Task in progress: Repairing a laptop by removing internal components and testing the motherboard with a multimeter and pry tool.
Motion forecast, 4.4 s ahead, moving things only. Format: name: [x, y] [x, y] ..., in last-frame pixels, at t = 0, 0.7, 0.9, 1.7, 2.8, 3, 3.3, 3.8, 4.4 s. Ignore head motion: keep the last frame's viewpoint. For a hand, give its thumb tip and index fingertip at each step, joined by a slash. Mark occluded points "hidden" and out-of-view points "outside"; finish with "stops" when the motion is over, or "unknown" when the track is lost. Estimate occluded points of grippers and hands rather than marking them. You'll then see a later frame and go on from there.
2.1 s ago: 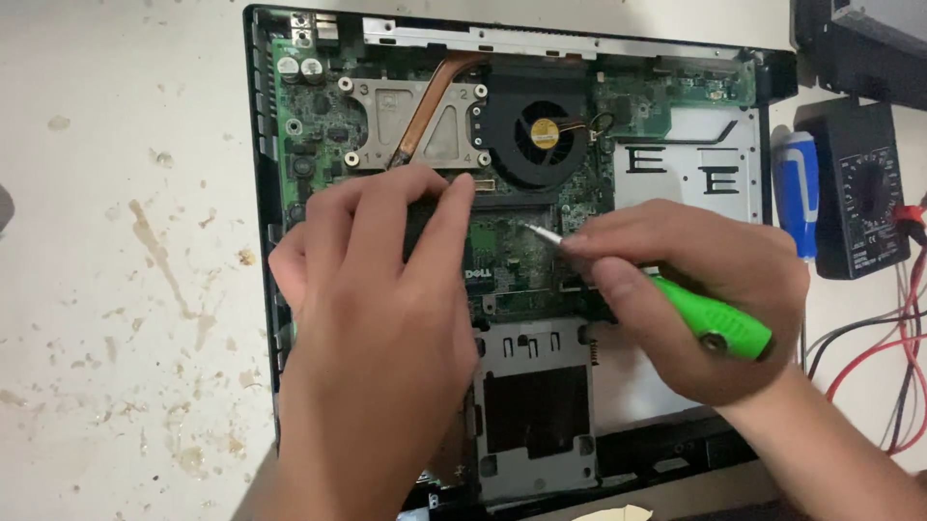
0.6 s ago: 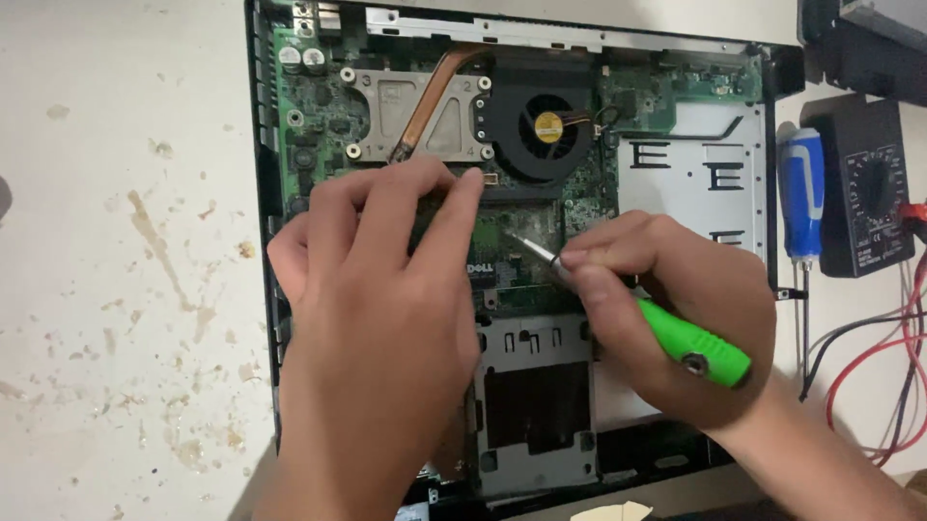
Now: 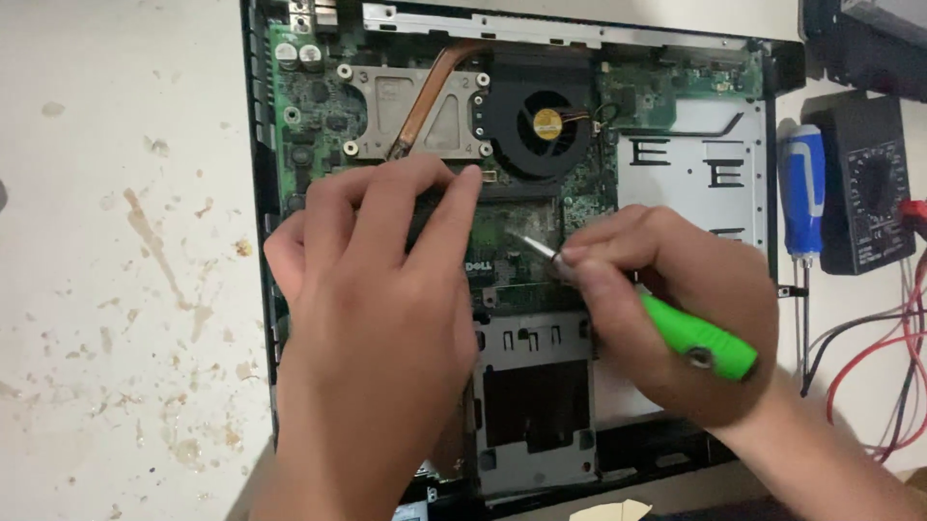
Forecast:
left hand: [429, 247]/[476, 178] [419, 240]/[460, 146] [423, 243]/[459, 142] [425, 241]/[466, 144] [438, 231]/[471, 148] [431, 236]/[468, 149] [434, 232]/[467, 148] [423, 239]/[464, 147] [433, 236]/[471, 143]
right hand: [586, 262]/[589, 276] [590, 260]/[579, 271] [601, 254]/[591, 269] [613, 261]/[608, 271] [590, 266]/[579, 264] [617, 260]/[609, 282] [616, 265]/[608, 279] [615, 268]/[612, 282] [612, 271]/[612, 280]

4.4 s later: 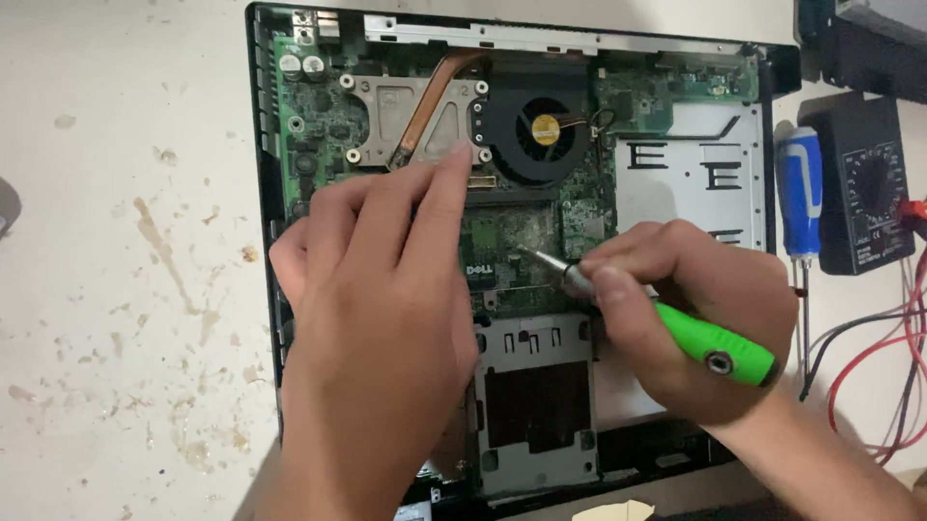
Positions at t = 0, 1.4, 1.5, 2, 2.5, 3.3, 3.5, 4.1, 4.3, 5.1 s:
right hand: [608, 273]/[609, 281] [585, 313]/[579, 304] [608, 273]/[596, 280] [566, 289]/[559, 276] [594, 268]/[594, 279] [599, 275]/[603, 277] [601, 275]/[589, 278] [597, 273]/[593, 277] [618, 255]/[613, 282] [609, 258]/[603, 273]

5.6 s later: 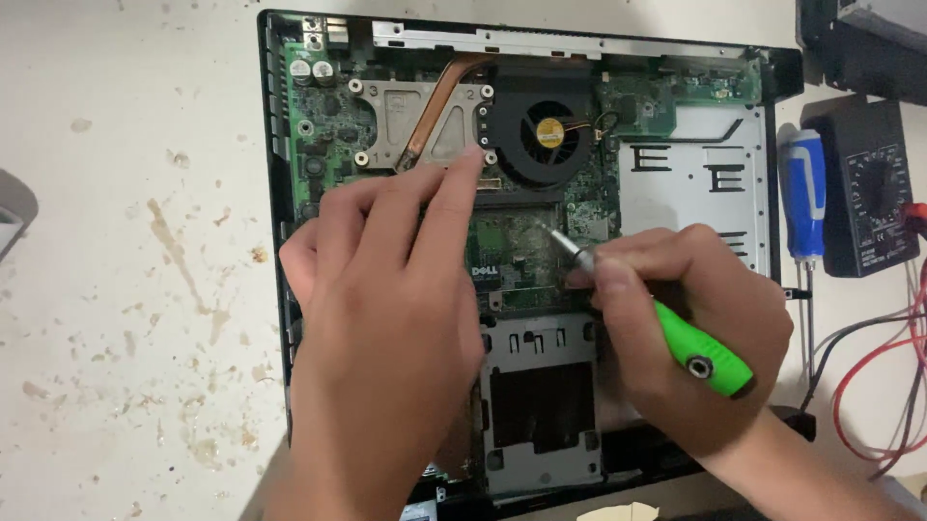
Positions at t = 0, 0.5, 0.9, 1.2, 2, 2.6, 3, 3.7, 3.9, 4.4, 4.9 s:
right hand: [614, 261]/[617, 283] [607, 265]/[611, 279] [623, 255]/[624, 281] [624, 257]/[619, 288] [619, 268]/[621, 293] [622, 264]/[627, 288] [634, 260]/[632, 286] [620, 295]/[620, 308] [614, 281]/[613, 297] [627, 284]/[624, 297] [620, 325]/[623, 342]

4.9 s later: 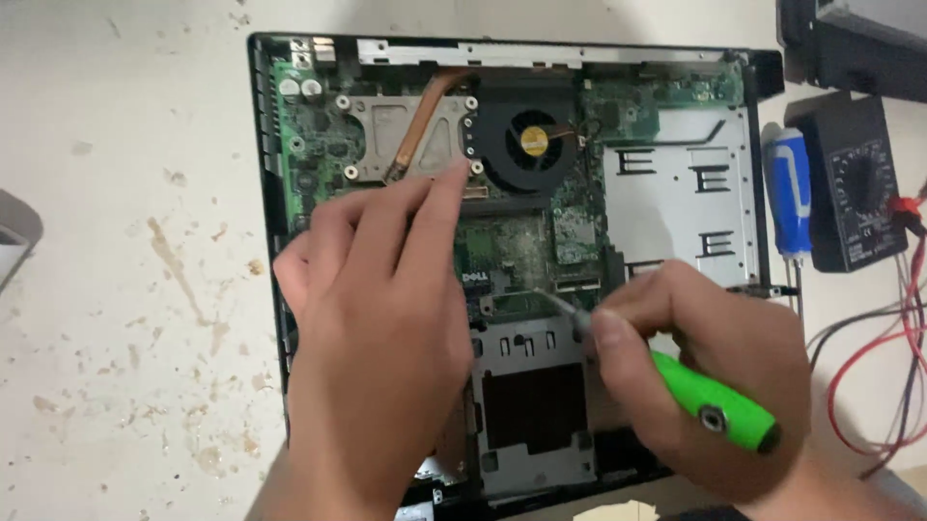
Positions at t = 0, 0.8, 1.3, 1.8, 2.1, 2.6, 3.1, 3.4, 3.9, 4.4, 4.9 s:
right hand: [607, 325]/[611, 341] [616, 297]/[614, 314] [615, 316]/[614, 328] [613, 293]/[612, 301] [600, 295]/[606, 301] [607, 266]/[603, 269] [586, 311]/[588, 298] [580, 309]/[584, 299] [600, 286]/[611, 281] [596, 278]/[606, 287] [593, 279]/[600, 277]

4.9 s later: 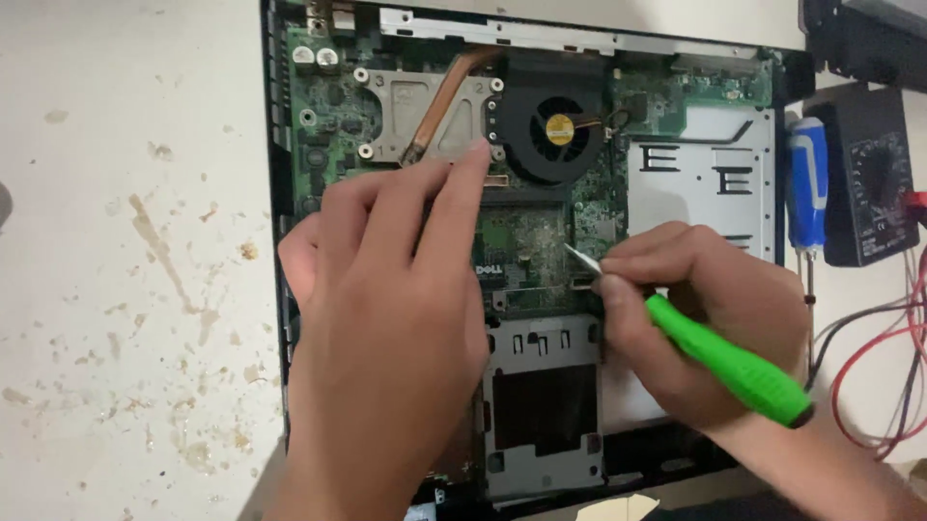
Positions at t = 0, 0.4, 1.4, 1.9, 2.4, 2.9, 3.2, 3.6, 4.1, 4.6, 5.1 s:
left hand: [443, 252]/[481, 151] [438, 252]/[480, 150] [448, 248]/[485, 155] [436, 245]/[484, 150] [436, 243]/[483, 153] [429, 246]/[482, 152] [439, 239]/[483, 150] [430, 245]/[484, 152] [435, 247]/[481, 153] [438, 245]/[487, 144] [478, 235]/[492, 165]
right hand: [609, 281]/[617, 279] [616, 285]/[625, 287] [598, 313]/[597, 302] [613, 288]/[618, 293] [624, 278]/[629, 288] [630, 294]/[632, 299] [618, 314]/[624, 327] [616, 318]/[625, 334] [615, 314]/[618, 323] [615, 312]/[619, 327] [625, 289]/[650, 325]

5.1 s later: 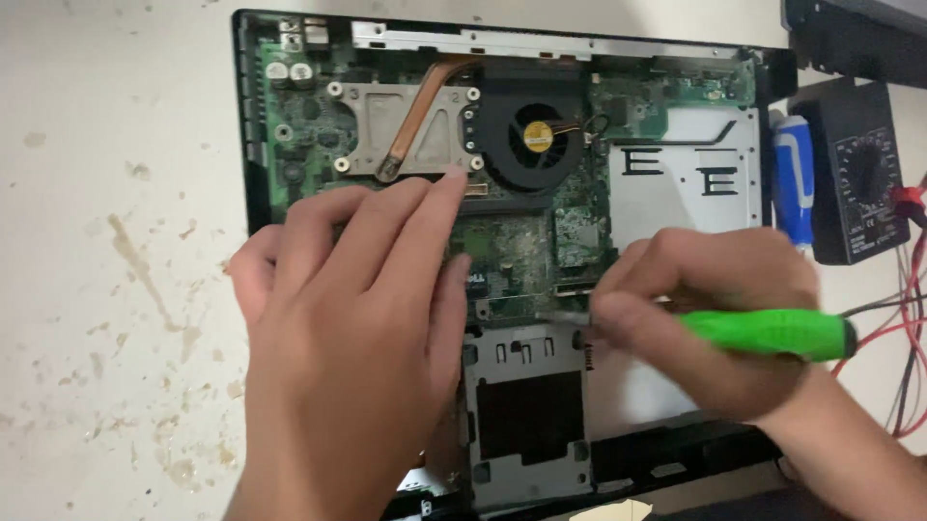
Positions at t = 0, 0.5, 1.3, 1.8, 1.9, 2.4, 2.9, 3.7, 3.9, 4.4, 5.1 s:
left hand: [450, 246]/[460, 176] [474, 257]/[467, 190] [470, 255]/[466, 197] stops
right hand: [599, 296]/[626, 332] [608, 290]/[644, 340] [609, 283]/[653, 336] [611, 286]/[648, 331] [612, 284]/[646, 340] [617, 265]/[658, 322] [618, 270]/[646, 326] [620, 268]/[664, 330] [608, 292]/[633, 339] [607, 283]/[655, 336] [629, 267]/[668, 338]

